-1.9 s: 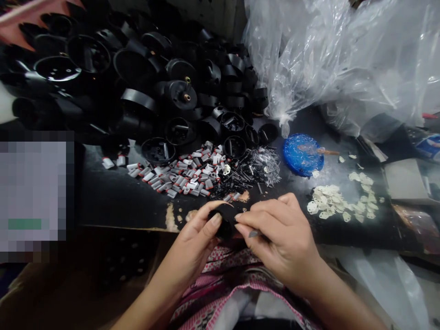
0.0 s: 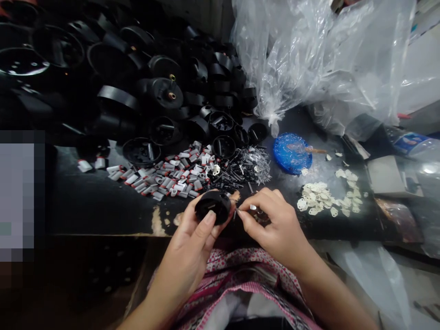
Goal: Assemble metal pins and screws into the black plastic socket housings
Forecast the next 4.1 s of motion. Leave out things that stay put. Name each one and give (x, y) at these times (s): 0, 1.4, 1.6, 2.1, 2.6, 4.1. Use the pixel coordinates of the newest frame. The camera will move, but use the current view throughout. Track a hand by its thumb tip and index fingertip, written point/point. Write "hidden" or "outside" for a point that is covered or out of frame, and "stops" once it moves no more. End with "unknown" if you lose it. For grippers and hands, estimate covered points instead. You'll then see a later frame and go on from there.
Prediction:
round black plastic socket housing: (212, 208) hidden (233, 203) (218, 200) (215, 199) (227, 210)
small metal hand tool: (258, 214) (312, 199) (287, 207) (252, 213) (247, 217) (248, 231)
small white plastic plate: hidden hidden (272, 201) (235, 209) (231, 210) (232, 214)
right hand: (242, 211)/(240, 214) (307, 196)/(302, 196) (283, 203)/(277, 203) (242, 211)/(236, 212) (241, 212)/(232, 211) (242, 219)/(231, 222)

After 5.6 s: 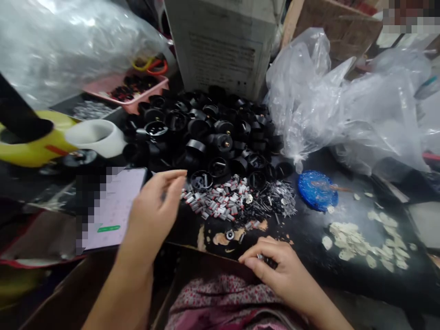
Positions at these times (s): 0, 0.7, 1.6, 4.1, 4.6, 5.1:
round black plastic socket housing: (201, 181) (194, 188) (214, 209) (242, 222) (249, 224) (261, 228)
small metal hand tool: (267, 260) (255, 252) (239, 211) (333, 194) (339, 204) (304, 224)
grey insert with red tip: hidden hidden hidden hidden (323, 197) (278, 219)
left hand: (188, 178)/(186, 173) (202, 188)/(200, 178) (214, 209)/(215, 202) (245, 219)/(242, 212) (252, 221)/(251, 212) (261, 224)/(265, 218)
right hand: (243, 261)/(238, 269) (237, 253)/(231, 258) (236, 213)/(237, 214) (328, 192)/(328, 193) (322, 198)/(324, 202) (283, 222)/(287, 226)

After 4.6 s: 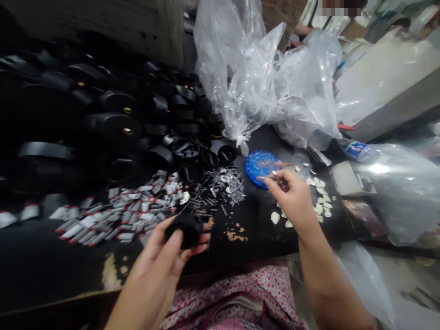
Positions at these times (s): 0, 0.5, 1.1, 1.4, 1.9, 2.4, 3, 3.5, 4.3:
round black plastic socket housing: (184, 231) (194, 234) (200, 277) (167, 257) (159, 253) (167, 250) (174, 243) (177, 254) (176, 272)
small metal hand tool: (280, 182) (241, 216) (236, 253) (222, 221) (228, 216) (216, 238) (221, 244) (229, 251) (222, 263)
grey insert with red tip: (267, 178) (211, 219) (213, 273) hidden hidden hidden hidden hidden hidden
thin black pin: hidden hidden hidden hidden hidden (194, 236) (195, 242) (198, 250) (193, 263)
left hand: (185, 227)/(186, 216) (192, 230)/(199, 219) (194, 268)/(202, 258) (164, 250)/(173, 244) (157, 247)/(168, 241) (164, 243)/(173, 233) (175, 236)/(183, 234) (174, 248)/(181, 235) (168, 267)/(187, 250)
right hand: (265, 179)/(268, 182) (217, 221)/(223, 223) (209, 271)/(214, 274) (213, 223)/(211, 225) (220, 219)/(218, 217) (197, 242)/(197, 238) (205, 245)/(197, 241) (202, 252)/(197, 248) (199, 273)/(198, 266)

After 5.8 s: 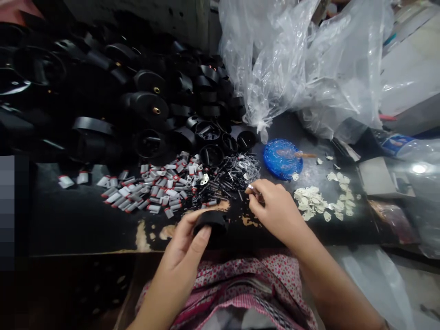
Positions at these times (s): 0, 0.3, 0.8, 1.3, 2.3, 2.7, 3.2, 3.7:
round black plastic socket housing: (211, 226) (210, 219) (210, 215) (224, 214) (229, 214) (226, 211) (216, 211) (224, 217)
small metal hand tool: (256, 193) (247, 198) (255, 217) (239, 226) (296, 211) (264, 229) (252, 232) (240, 236)
small white plastic plate: hidden hidden hidden hidden (283, 206) (243, 223) (230, 224) (227, 220)
left hand: (207, 225)/(207, 210) (209, 215)/(212, 205) (210, 212)/(215, 204) (227, 225)/(226, 211) (223, 218)/(225, 204) (217, 215)/(227, 208) (209, 217)/(214, 207) (218, 224)/(222, 215)
right hand: (251, 196)/(246, 197) (245, 196)/(246, 201) (236, 215)/(237, 219) (235, 217)/(233, 226) (287, 209)/(285, 204) (249, 226)/(247, 227) (239, 228)/(231, 232) (240, 226)/(228, 229)

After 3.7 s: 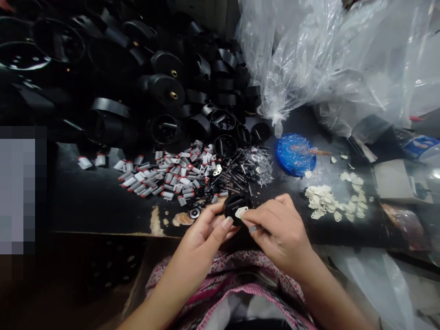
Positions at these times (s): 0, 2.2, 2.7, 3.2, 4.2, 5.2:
round black plastic socket housing: hidden hidden hidden hidden (99, 194) (180, 187)
small metal hand tool: (254, 228) (265, 232) (246, 104) (267, 139) (240, 154) (229, 181)
right hand: (254, 219)/(243, 220) (251, 230)/(241, 227) (243, 122)/(239, 101) (254, 138)/(250, 120) (228, 163)/(230, 146) (212, 180)/(209, 181)

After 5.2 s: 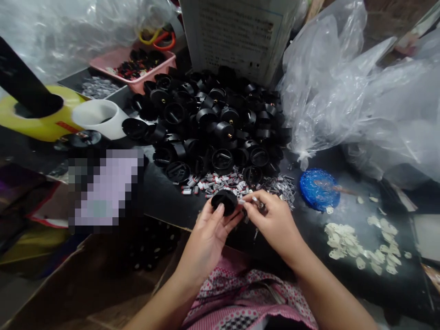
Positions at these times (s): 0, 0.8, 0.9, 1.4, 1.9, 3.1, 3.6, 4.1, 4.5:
round black plastic socket housing: (224, 203) (240, 217) (238, 208) (236, 205) (243, 216) hidden (255, 214) (257, 216) (272, 217)
small metal hand tool: (258, 204) (265, 190) (261, 186) (276, 198) (277, 221) (343, 199) (349, 195) (356, 204) (326, 223)
grey insert with red tip: (241, 202) hidden hidden hidden (261, 214) (328, 191) (334, 188) (334, 193) (295, 215)
left hand: (224, 201)/(226, 195) (236, 215)/(236, 207) (238, 208)/(238, 200) (234, 205)/(237, 199) (246, 215)/(242, 205) unknown
right hand: (246, 202)/(243, 201) (263, 192)/(263, 188) (261, 186)/(263, 187) (263, 197)/(260, 196) (264, 218)/(264, 219) (335, 192)/(334, 195) (341, 188)/(340, 192) (339, 194)/(337, 197) (303, 216)/(302, 217)

